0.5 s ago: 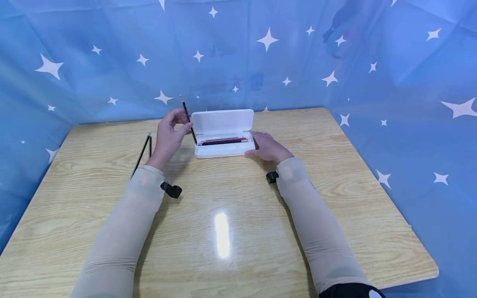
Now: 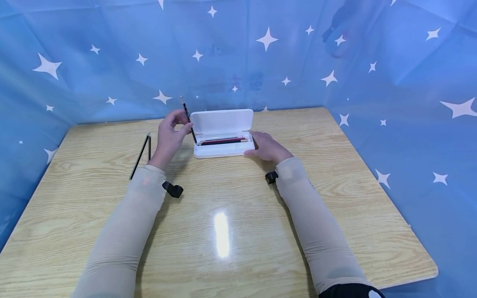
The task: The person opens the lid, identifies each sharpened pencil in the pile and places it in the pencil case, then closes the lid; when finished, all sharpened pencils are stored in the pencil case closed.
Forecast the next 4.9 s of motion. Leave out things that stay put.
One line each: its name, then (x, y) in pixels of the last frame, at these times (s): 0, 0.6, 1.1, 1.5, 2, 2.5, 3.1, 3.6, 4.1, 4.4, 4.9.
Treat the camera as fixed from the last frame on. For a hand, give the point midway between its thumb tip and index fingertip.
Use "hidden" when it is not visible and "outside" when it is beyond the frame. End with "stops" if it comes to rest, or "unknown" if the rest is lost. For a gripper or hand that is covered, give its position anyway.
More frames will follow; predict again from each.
black sharpened pencil: (189, 121) (193, 123) (199, 122) (212, 125) (224, 136) (222, 140) (222, 140) (222, 140) (222, 140) (222, 140) hidden
left hand: (195, 117) (200, 120) (205, 122) (219, 125) (230, 137) (225, 135) (210, 119) (205, 118) (205, 120) (204, 123) (204, 126)

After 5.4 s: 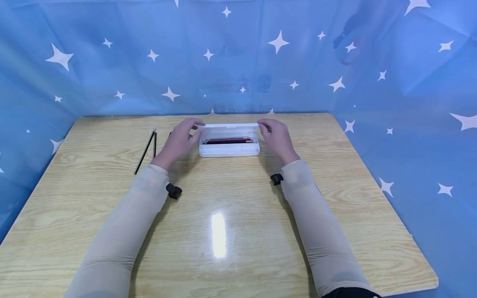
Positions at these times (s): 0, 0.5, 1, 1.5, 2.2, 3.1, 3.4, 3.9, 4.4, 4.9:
left hand: (210, 128) (209, 131) (211, 137) (211, 142) (211, 150) (212, 145) stops
right hand: (264, 123) (261, 130) (261, 135) (259, 139) (259, 144) (259, 144) (259, 144) (259, 145) (259, 141) (260, 140)

